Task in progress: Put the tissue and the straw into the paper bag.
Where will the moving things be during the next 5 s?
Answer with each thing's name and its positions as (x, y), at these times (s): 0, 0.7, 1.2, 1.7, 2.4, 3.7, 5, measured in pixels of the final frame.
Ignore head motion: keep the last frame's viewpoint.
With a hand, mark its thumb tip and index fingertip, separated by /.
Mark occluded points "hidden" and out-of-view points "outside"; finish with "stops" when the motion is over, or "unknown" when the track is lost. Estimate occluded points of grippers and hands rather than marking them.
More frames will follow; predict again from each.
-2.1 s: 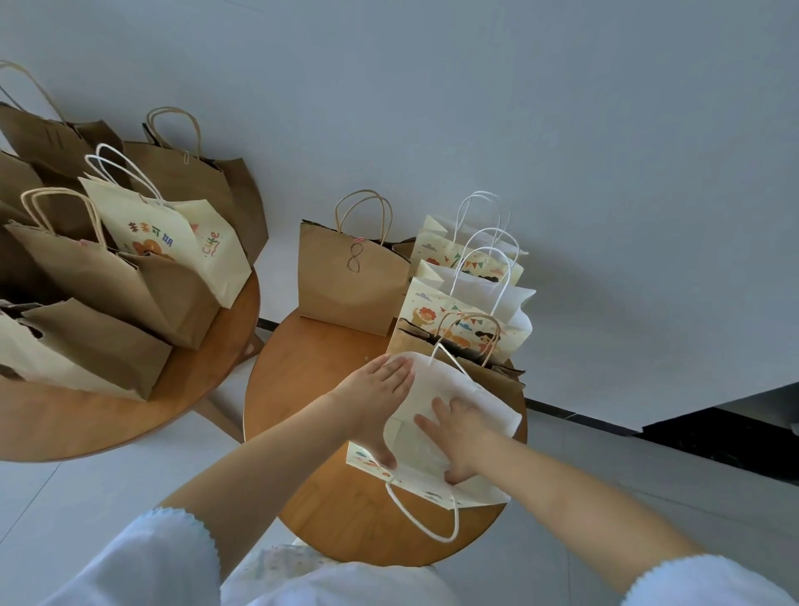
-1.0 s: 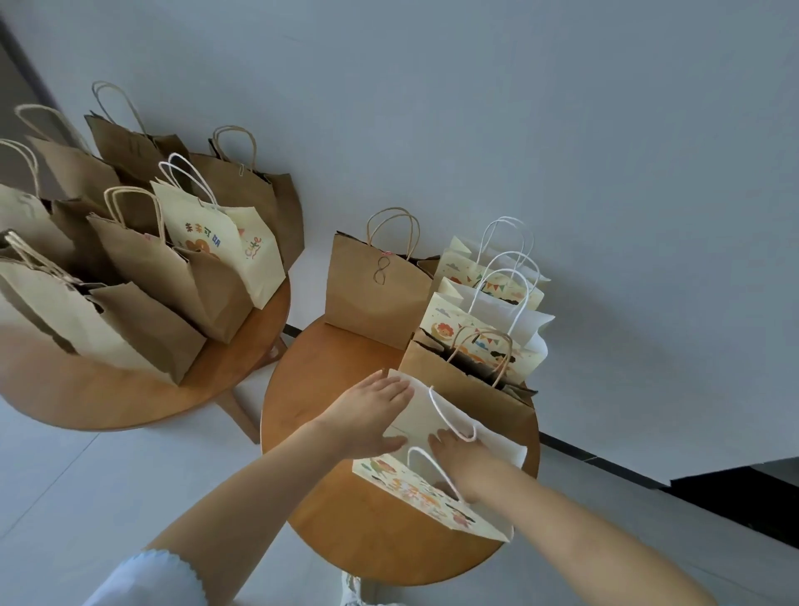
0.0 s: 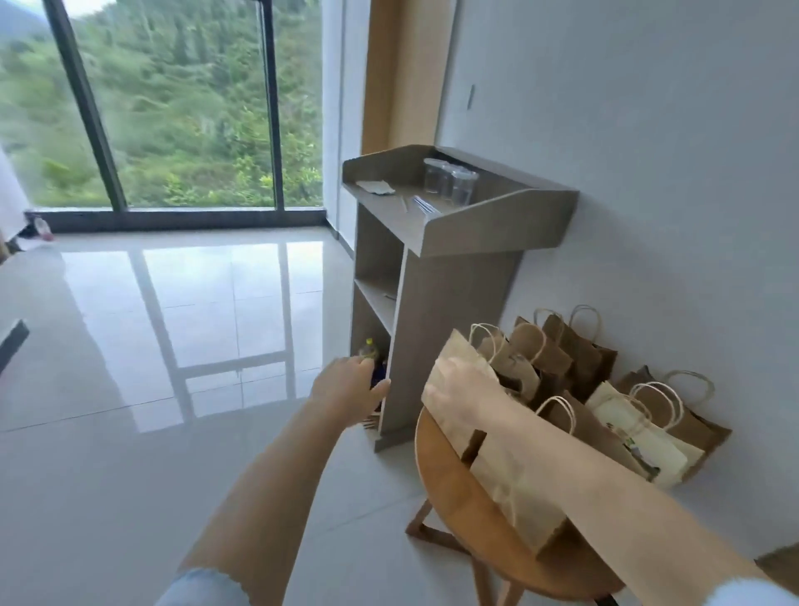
white tissue: (376, 187) (376, 187) (376, 187) (376, 187) (376, 187) (387, 175) (403, 177)
wrapped black straw: hidden hidden hidden hidden hidden (384, 173) (400, 179)
left hand: (391, 376)/(372, 371) (346, 249)/(338, 251) (356, 222)/(351, 225) (361, 197)/(358, 202) (385, 193)/(380, 194) (383, 154)/(387, 156) (390, 188)/(389, 189)
right hand: (426, 384)/(436, 367) (356, 248)/(364, 238) (360, 216)/(369, 211) (385, 196)/(393, 198) (409, 198)/(413, 198) (393, 161)/(394, 159) (406, 168)/(408, 174)

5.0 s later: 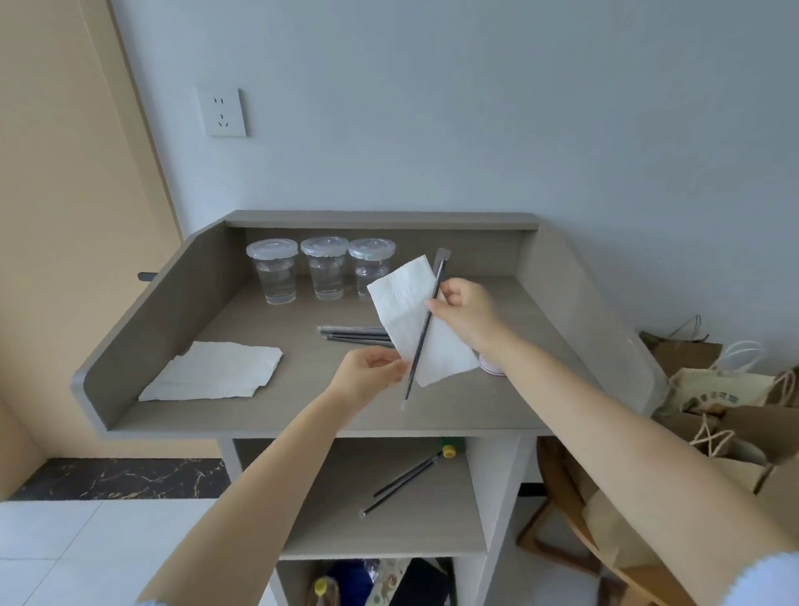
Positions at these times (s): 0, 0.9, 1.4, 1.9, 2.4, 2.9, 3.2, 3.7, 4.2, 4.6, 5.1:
white tissue: (419, 321) outside outside outside outside outside outside outside outside hidden hidden
wrapped black straw: (424, 329) outside outside outside outside outside outside outside outside outside hidden
left hand: (408, 359)/(410, 364) outside outside outside outside outside outside outside outside outside outside
right hand: (428, 302)/(433, 309) outside outside outside outside outside outside outside outside outside outside

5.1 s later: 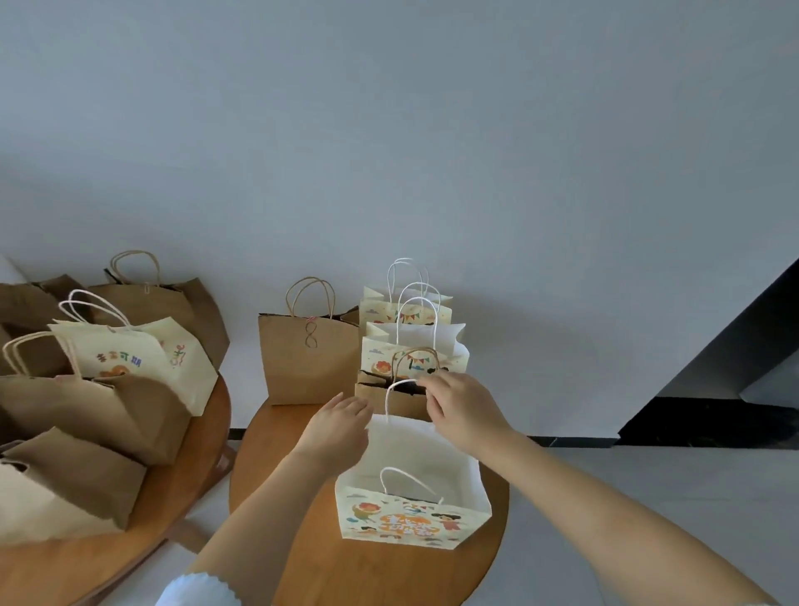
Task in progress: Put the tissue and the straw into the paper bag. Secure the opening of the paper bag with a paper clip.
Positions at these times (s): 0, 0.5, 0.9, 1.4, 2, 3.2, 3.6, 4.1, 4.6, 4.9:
left hand: (372, 419)/(378, 388) (238, 395)/(215, 359) outside unknown
right hand: (431, 402)/(419, 392) (267, 394)/(262, 360) outside outside outside outside outside outside outside outside

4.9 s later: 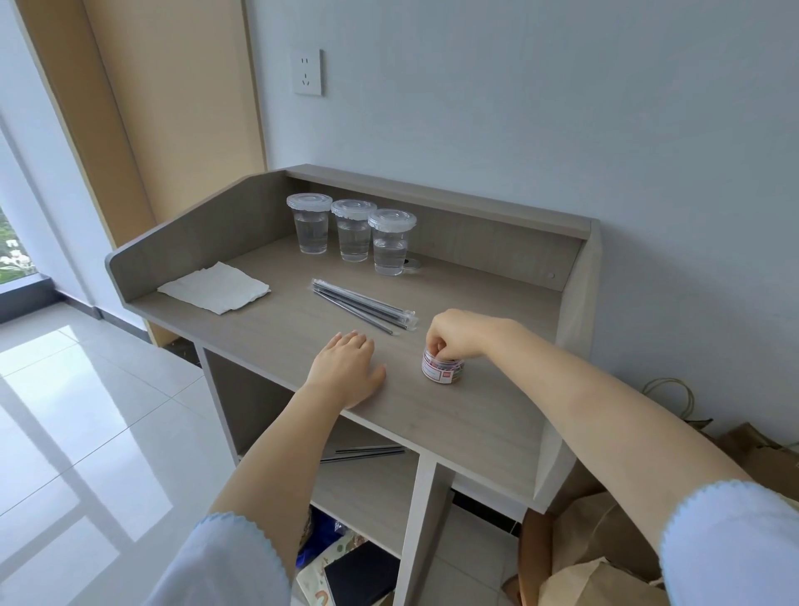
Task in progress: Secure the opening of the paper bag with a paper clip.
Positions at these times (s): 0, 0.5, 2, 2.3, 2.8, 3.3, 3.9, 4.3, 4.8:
pink paper clip: hidden hidden (448, 337) (445, 346) (442, 343) (455, 319) (743, 432) outside hidden
left hand: (386, 358)/(372, 332) (387, 360)/(370, 333) (397, 367)/(379, 339) (404, 372)/(385, 342) (401, 372)/(380, 345) (416, 353)/(398, 324) (679, 415)/(662, 364) outside unknown
right hand: (443, 352)/(432, 358) (444, 349)/(446, 351) (448, 328)/(446, 331) (452, 343)/(447, 340) (446, 339)/(448, 343) (467, 316)/(462, 323) (757, 434)/(748, 437) outside unknown

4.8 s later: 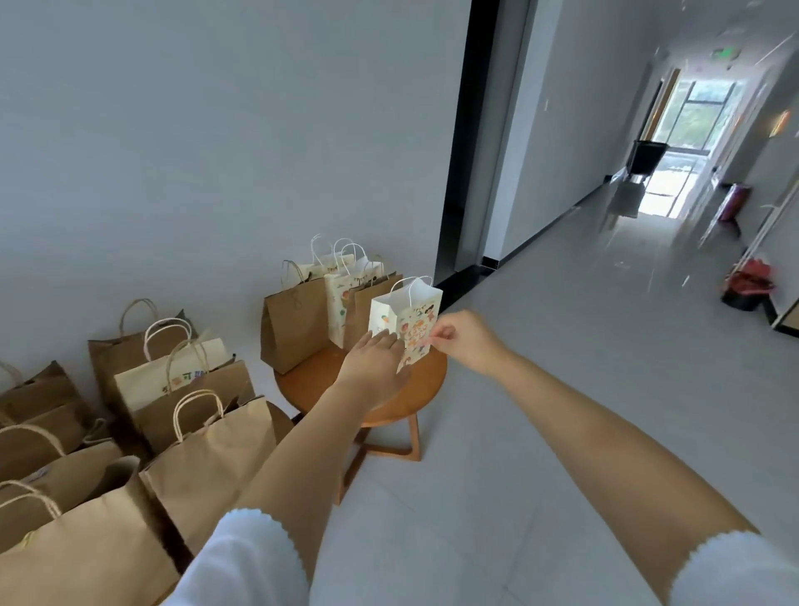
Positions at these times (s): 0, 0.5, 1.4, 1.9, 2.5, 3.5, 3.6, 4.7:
pink paper clip: (432, 337) (456, 302) (415, 263) (411, 273) (408, 275) (416, 299) (411, 296) (402, 300)
left hand: (411, 359)/(404, 332) (425, 314)/(415, 301) (390, 284)/(376, 284) (406, 316)/(385, 312) (395, 308)/(388, 307) (400, 303)/(390, 309) stops
right hand: (430, 342)/(429, 344) (458, 302)/(463, 304) (422, 257)/(415, 261) (414, 265)/(409, 270) (411, 268)/(406, 271) (415, 292)/(410, 294) (410, 289)/(405, 292) (405, 295)/(398, 295)

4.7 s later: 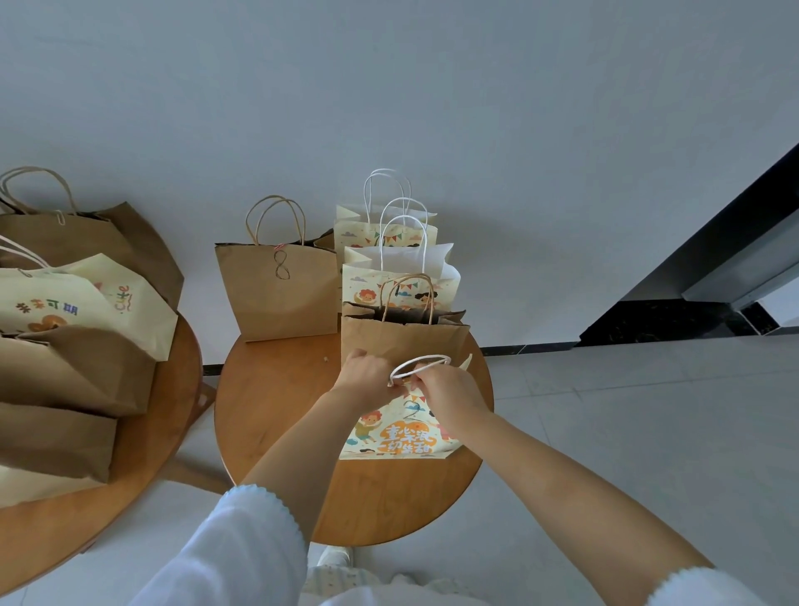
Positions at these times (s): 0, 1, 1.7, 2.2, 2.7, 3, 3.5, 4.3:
cream cartoon-printed paper bag: (399, 422) (400, 422) (404, 422) (408, 427) (407, 431) (396, 439) (300, 441) (249, 347)
pink paper clip: (413, 384) (408, 385) (412, 389) (412, 389) (372, 388) (345, 388) (294, 387) (250, 310)
left hand: (407, 380)/(389, 378) (405, 377)/(393, 372) (396, 397)/(387, 371) (374, 397)/(377, 379) (365, 411)/(367, 405) (354, 410)/(353, 407) (233, 407)/(237, 390) (188, 311)/(199, 303)
right hand: (413, 386)/(410, 371) (418, 401)/(413, 377) (467, 449)/(467, 393) (462, 409)/(462, 367) (460, 404)/(460, 393) (447, 406)/(459, 405) (353, 386)/(375, 385) (297, 302)/(302, 306)

